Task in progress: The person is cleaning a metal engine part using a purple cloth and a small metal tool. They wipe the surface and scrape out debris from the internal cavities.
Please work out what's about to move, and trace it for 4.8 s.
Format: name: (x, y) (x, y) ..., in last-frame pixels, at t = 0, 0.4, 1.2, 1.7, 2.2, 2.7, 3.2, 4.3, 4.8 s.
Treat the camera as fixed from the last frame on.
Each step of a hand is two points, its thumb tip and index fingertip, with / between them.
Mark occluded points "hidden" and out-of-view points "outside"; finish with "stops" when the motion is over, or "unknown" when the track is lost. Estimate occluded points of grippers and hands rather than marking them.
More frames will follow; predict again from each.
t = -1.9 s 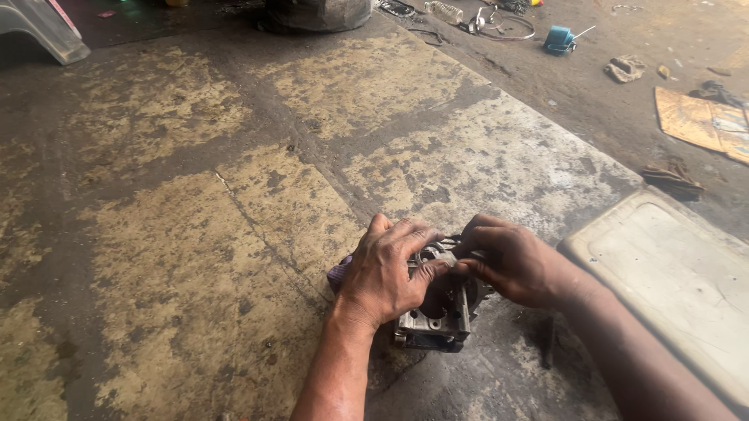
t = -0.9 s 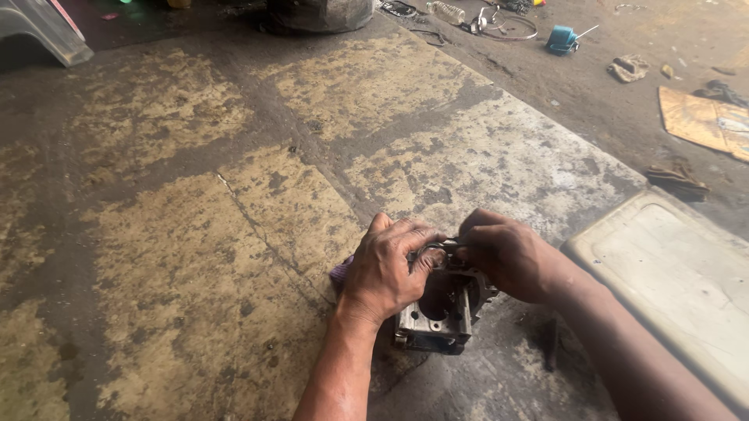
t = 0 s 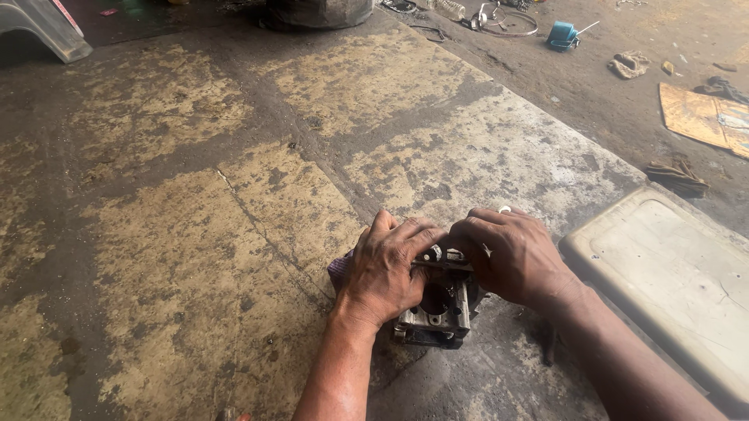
metal engine cylinder head: (435, 291) (437, 291) (438, 286) (432, 288) (429, 287) (428, 286) (425, 285) (425, 287) (420, 289)
left hand: (422, 269)/(442, 230) (417, 268)/(440, 230) (428, 272)/(421, 206) (417, 253)/(403, 219) stops
right hand: (462, 251)/(452, 238) (464, 246)/(457, 236) (507, 231)/(479, 213) (429, 268)/(424, 227) (435, 253)/(417, 236) (439, 270)/(426, 244) (437, 275)/(425, 245) (438, 264)/(427, 231) (418, 281)/(403, 257)

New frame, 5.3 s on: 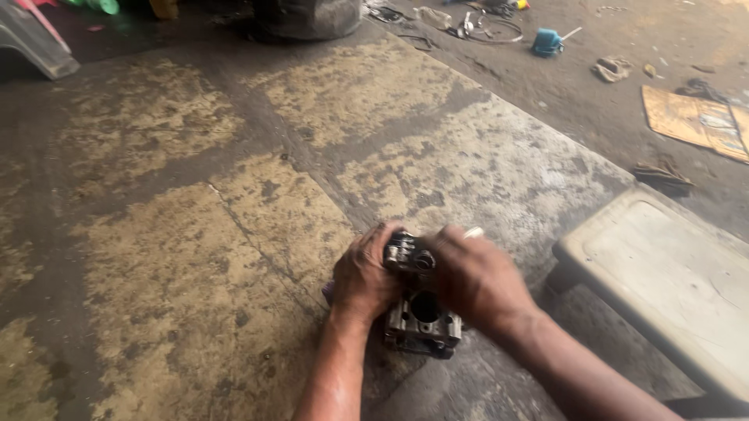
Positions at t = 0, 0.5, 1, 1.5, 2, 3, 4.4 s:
metal engine cylinder head: (421, 295) (422, 289) (417, 288) (425, 294) (437, 306) (430, 291) (453, 294)
left hand: (418, 257)/(403, 226) (414, 253)/(400, 224) (423, 250)/(403, 224) (437, 268)/(392, 242) (447, 288)/(392, 262) (423, 269)/(398, 269) (465, 301)/(406, 251)
right hand: (455, 266)/(428, 254) (435, 267)/(429, 239) (427, 269)/(413, 252) (440, 281)/(421, 266) (465, 257)/(456, 230) (444, 261)/(438, 251) (540, 350)/(550, 346)

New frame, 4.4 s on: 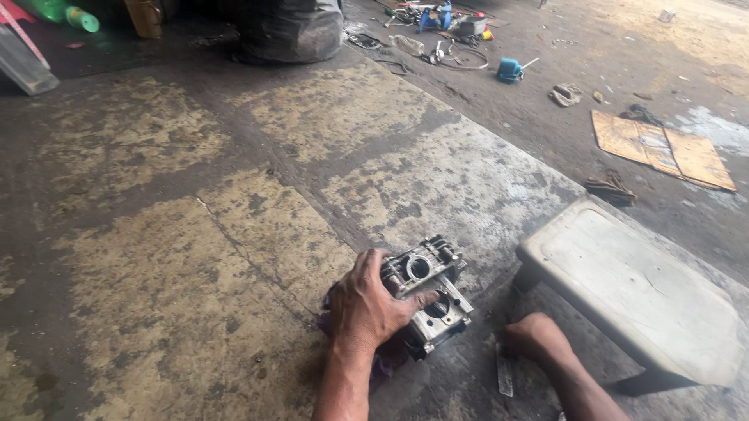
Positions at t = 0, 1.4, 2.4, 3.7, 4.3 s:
metal engine cylinder head: (427, 292) (409, 295) stops
left hand: (437, 297)/(385, 257) (409, 282)/(390, 261) (405, 274)/(388, 252) (428, 280)/(393, 263) (418, 280)/(393, 259)
right hand: (509, 348)/(518, 344) (411, 253)/(404, 245) (411, 273)/(406, 273) (424, 280)/(425, 274) (423, 277)/(424, 278)

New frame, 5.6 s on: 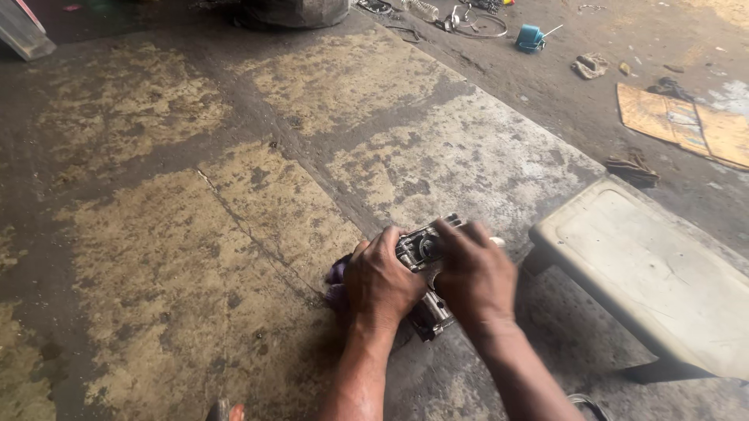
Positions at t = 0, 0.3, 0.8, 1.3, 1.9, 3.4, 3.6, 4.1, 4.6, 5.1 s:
small metal scraping tool: (438, 229) (438, 236) (439, 247) (440, 259) hidden (434, 258) hidden hidden hidden hidden
left hand: (439, 256)/(402, 248) (445, 256)/(401, 248) (434, 249)/(404, 250) (426, 254)/(407, 244) (430, 245)/(408, 244) (429, 250)/(403, 237) (422, 254)/(403, 243) (425, 252)/(406, 238) (429, 250)/(407, 245) (427, 246)/(404, 237)
right hand: (456, 246)/(449, 223) (446, 241)/(440, 235) (436, 245)/(434, 241) (440, 271)/(437, 256) (428, 270)/(422, 252) (434, 266)/(423, 255) (425, 241)/(418, 236) (432, 258)/(423, 246) (428, 233)/(426, 235) (434, 252)/(430, 251)

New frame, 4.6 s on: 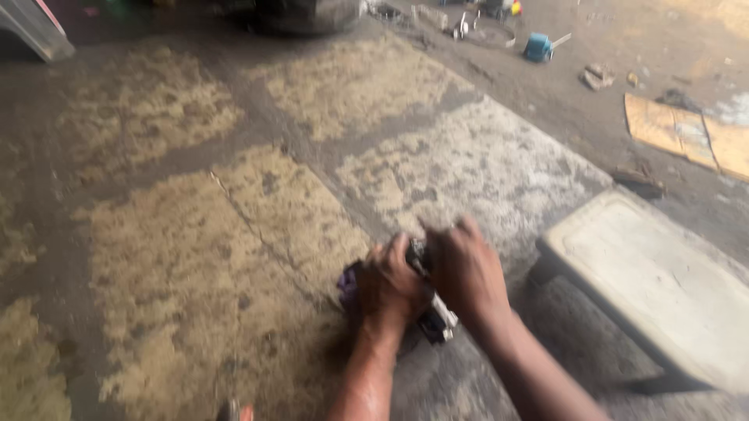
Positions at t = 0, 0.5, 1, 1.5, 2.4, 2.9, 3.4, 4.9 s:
metal engine cylinder head: (427, 290) (431, 283) (431, 287) (431, 298) (443, 288) (442, 282) (442, 281) (449, 284)
small metal scraping tool: hidden hidden hidden hidden (451, 248) hidden hidden (466, 249)
left hand: (435, 260)/(413, 253) (433, 256)/(411, 246) (432, 261)/(415, 251) (423, 263)/(414, 248) (447, 271)/(417, 272) (435, 273)/(416, 265) (425, 271)/(414, 267) (458, 275)/(413, 266)
right hand: (434, 243)/(432, 245) (440, 262)/(436, 261) (436, 241)/(429, 229) (436, 251)/(432, 256) (448, 256)/(451, 245) (449, 262)/(442, 257) (445, 264)/(441, 254) (468, 258)/(469, 251)

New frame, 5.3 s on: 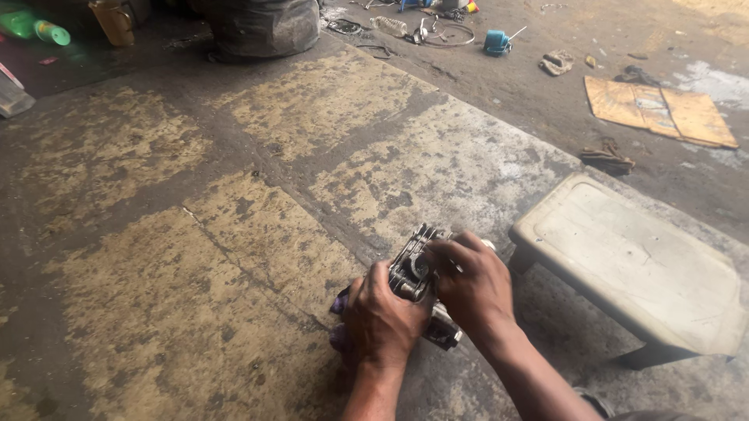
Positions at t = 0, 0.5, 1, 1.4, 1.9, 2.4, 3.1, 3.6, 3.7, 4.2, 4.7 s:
metal engine cylinder head: (425, 284) (423, 287) (425, 287) (423, 286) (421, 288) (420, 285) (426, 288) (422, 284) (425, 287) (450, 272) (450, 272)
purple cloth: (339, 319) (339, 319) (339, 319) (339, 319) (339, 319) (339, 319) (339, 319) (339, 319) (339, 319) (417, 348) (506, 365)
small metal scraping tool: (426, 250) (416, 246) (431, 266) (431, 263) (422, 249) (421, 251) (441, 249) (445, 286) (446, 294) hidden hidden
left hand: (430, 277)/(389, 269) (425, 279)/(392, 272) (433, 279)/(387, 272) (428, 277)/(389, 272) (408, 279)/(390, 270) (403, 280)/(389, 270) (437, 279)/(391, 271) (431, 274)/(391, 271) (433, 284)/(389, 260) (421, 306)/(413, 256) (484, 312)/(483, 296)
right hand: (429, 259)/(429, 252) (423, 261)/(421, 252) (432, 265)/(432, 260) (429, 261)/(430, 254) (420, 251)/(422, 246) (416, 250)/(423, 250) (443, 251)/(447, 244) (435, 287)/(433, 287) (453, 306)/(451, 301) (469, 325)/(447, 315) (565, 365)/(508, 325)

